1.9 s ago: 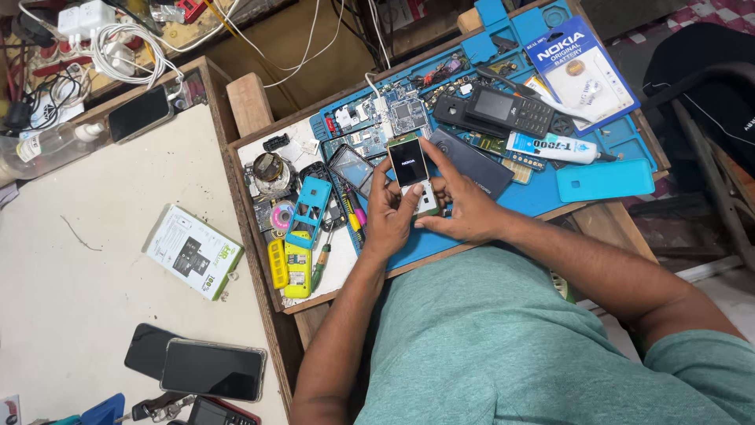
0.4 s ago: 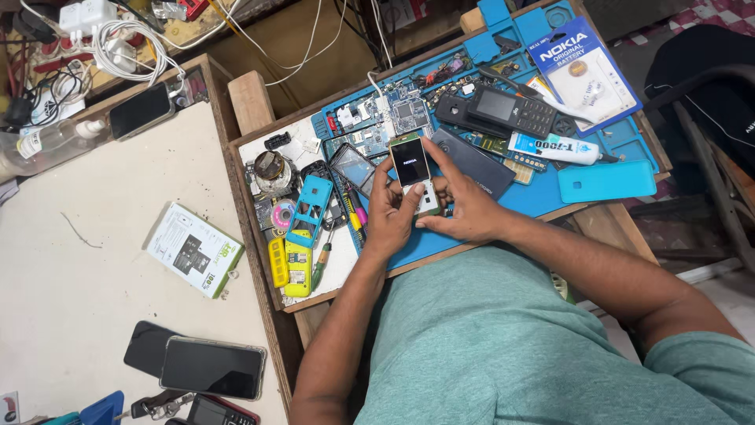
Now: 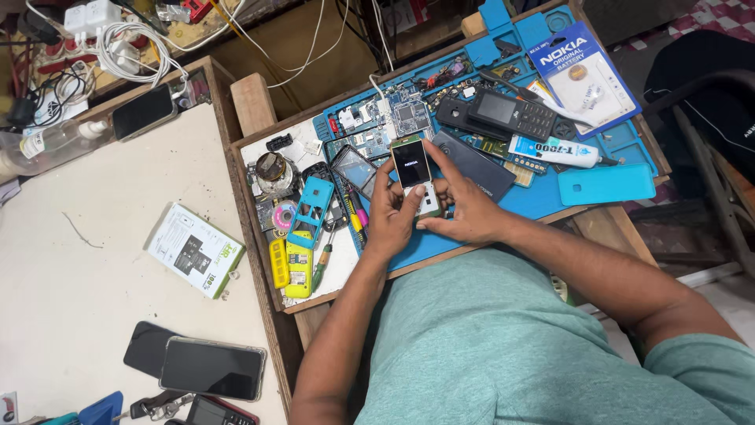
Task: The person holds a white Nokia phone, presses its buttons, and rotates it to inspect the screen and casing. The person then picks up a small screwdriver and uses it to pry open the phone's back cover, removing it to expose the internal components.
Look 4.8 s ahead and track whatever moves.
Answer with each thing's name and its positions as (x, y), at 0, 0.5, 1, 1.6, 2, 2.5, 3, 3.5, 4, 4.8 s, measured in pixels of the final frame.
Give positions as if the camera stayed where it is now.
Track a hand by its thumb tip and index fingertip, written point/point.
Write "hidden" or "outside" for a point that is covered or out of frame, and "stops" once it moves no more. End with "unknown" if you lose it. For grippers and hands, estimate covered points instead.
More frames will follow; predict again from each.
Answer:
white Nokia phone: (415, 177) (416, 177) (415, 177) (425, 176) (427, 180) stops
left hand: (420, 187)/(405, 157) (422, 187)/(406, 156) (418, 187)/(400, 156) (431, 192)/(411, 158) stops
right hand: (423, 225)/(428, 142) (425, 226)/(431, 142) (440, 223)/(458, 123) outside/(524, 359) outside/(507, 367) outside/(511, 376) outside/(518, 380) outside/(517, 381) outside/(521, 380) outside/(535, 377)

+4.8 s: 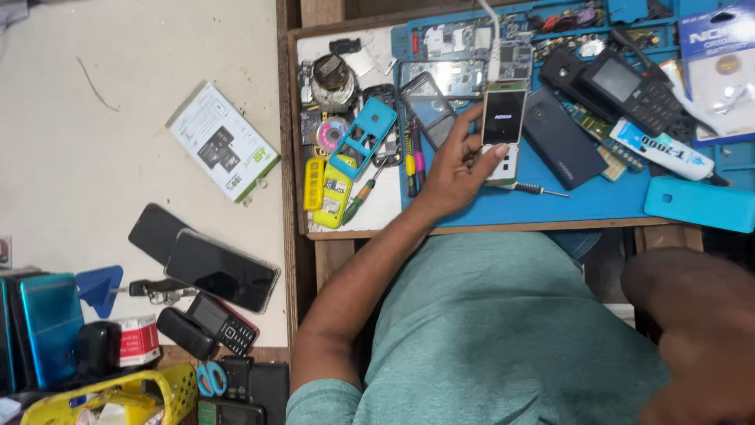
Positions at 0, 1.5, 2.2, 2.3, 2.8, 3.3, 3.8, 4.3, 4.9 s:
white Nokia phone: (503, 133) (476, 130) stops
left hand: (501, 152)/(489, 108) (481, 143)/(466, 103) stops
right hand: outside/(646, 408) (529, 151)/(535, 148) (530, 151)/(537, 151) (531, 149)/(539, 151) (531, 147)/(542, 144) (556, 142)/(571, 139) (607, 125)/(591, 131) (627, 133)/(614, 133) (618, 133)/(613, 132)

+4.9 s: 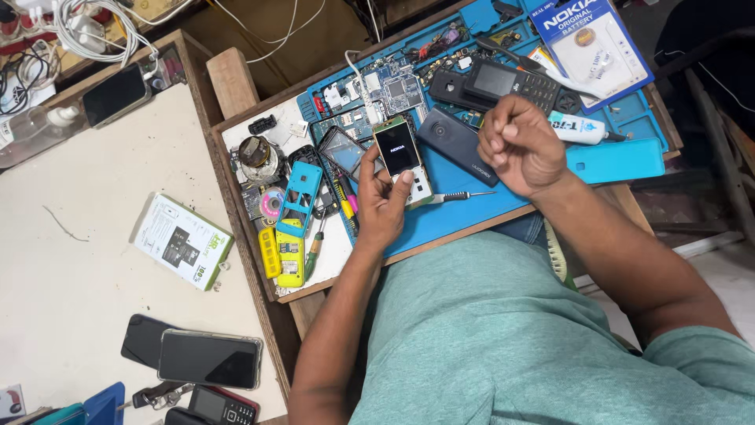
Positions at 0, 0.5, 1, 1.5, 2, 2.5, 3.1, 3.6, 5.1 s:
right hand: (509, 129)/(506, 130) (490, 147)/(497, 137) (504, 127)/(499, 137) (506, 131)/(504, 134) (502, 136)/(508, 138) (507, 135)/(507, 131) (516, 137)/(513, 132) (513, 142)/(514, 135) (503, 138)/(506, 132)

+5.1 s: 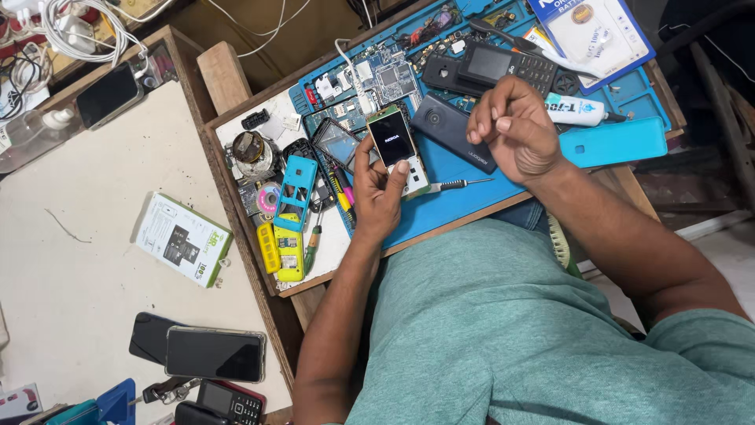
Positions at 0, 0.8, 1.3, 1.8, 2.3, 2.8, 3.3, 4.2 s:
right hand: (500, 122)/(503, 116) (492, 132)/(497, 129) (472, 129)/(502, 127) (461, 130)/(480, 127) (461, 135)/(472, 135) (484, 110)/(470, 118) (475, 122)/(477, 121) (495, 106)/(482, 125)

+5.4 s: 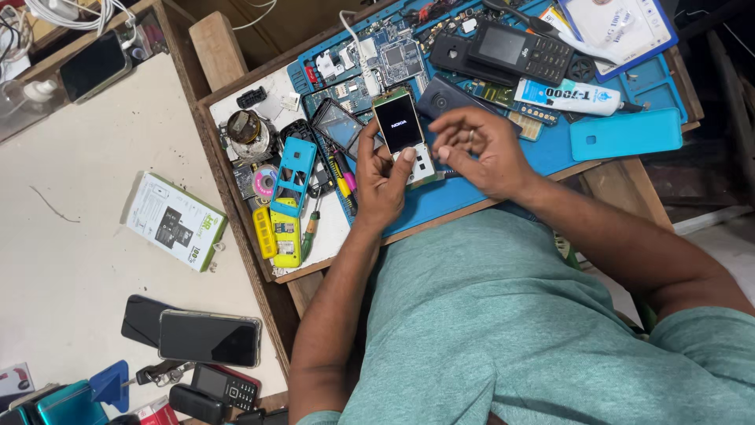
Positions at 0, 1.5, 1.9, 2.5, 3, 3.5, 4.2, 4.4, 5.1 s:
white Nokia phone: (403, 136) (428, 148) stops
left hand: (411, 150)/(388, 114) (431, 166)/(409, 120) stops
right hand: (442, 153)/(437, 134) (444, 168)/(436, 157) stops

